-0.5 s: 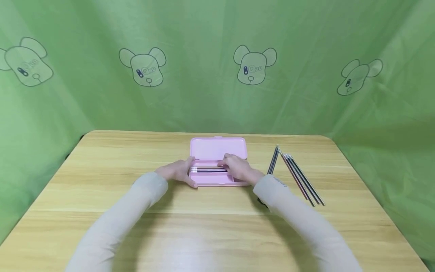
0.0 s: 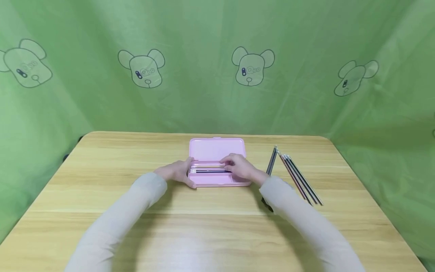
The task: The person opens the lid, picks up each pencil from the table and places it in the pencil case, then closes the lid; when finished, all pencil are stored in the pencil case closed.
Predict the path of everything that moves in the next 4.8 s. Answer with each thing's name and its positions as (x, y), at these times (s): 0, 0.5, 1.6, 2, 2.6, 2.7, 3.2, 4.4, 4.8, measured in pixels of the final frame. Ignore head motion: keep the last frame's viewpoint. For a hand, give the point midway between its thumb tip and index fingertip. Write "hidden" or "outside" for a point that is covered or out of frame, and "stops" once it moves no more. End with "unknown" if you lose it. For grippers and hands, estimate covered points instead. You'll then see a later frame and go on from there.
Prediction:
black pencil: (304, 180) (304, 180) (304, 180) (304, 180) (305, 181) (305, 181) (304, 179) (264, 160) (244, 161)
right hand: (233, 165) (250, 160) (292, 163) (308, 162) (310, 172) (310, 173) (307, 174) (270, 157) (251, 160)

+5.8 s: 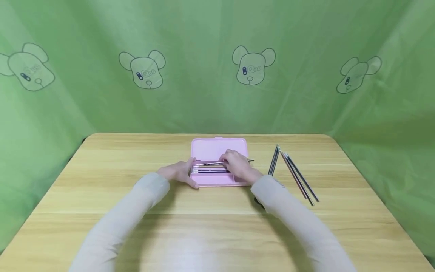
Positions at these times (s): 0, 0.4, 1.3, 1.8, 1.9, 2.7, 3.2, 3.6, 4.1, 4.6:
right hand: (232, 162) (228, 164) (232, 164) (244, 161) (246, 160) (272, 164) (286, 167) (297, 164) (304, 170) (306, 172)

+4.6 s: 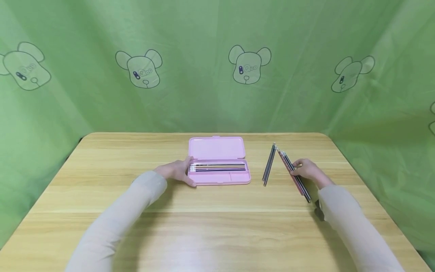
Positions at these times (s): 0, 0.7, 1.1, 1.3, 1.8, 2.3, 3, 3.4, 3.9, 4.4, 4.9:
dark blue pencil: (297, 174) (280, 163) (261, 160) (249, 159) (225, 161) (217, 161) stops
right hand: (302, 170) (285, 160) (266, 157) (256, 159) (233, 160) (223, 161) (224, 162) (230, 160) (254, 156) (276, 156) (290, 161)

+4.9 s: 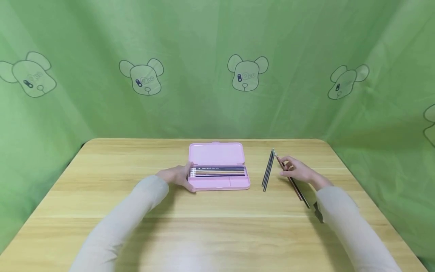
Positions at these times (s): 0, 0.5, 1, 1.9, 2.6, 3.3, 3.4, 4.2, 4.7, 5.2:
black striped pencil: (294, 183) (294, 182) (294, 183) (279, 170) (251, 163) (225, 166) (223, 166) (216, 166) stops
right hand: (289, 166) (296, 171) (297, 172) (282, 164) (255, 161) (228, 167) (225, 167) (218, 168) (219, 166) (236, 159)

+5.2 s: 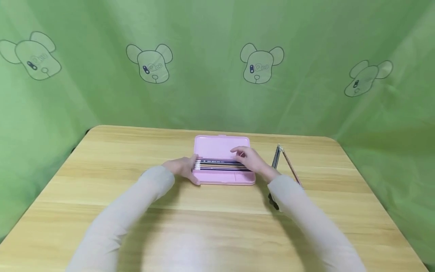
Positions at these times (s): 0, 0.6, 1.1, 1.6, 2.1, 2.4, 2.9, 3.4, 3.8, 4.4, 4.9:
red pencil: (293, 171) (293, 171) (293, 171) (293, 171) (295, 172) (293, 172) (291, 171) (276, 163) (268, 163) (237, 165) (226, 165)
right hand: (242, 154) (268, 153) (287, 158) (301, 164) (299, 169) (299, 171) (297, 168) (282, 161) (273, 160) (251, 164) (238, 164)

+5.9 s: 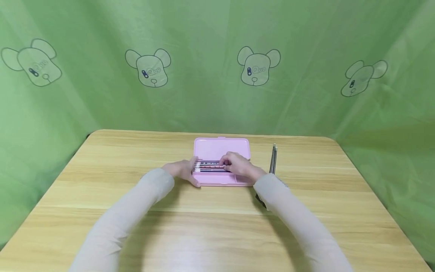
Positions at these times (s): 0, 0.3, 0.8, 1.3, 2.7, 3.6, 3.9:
dark striped pencil: (275, 167) (275, 167) (275, 167) (275, 167) (282, 169) stops
right hand: (233, 167) (234, 167) (240, 163) (258, 160) (291, 164) stops

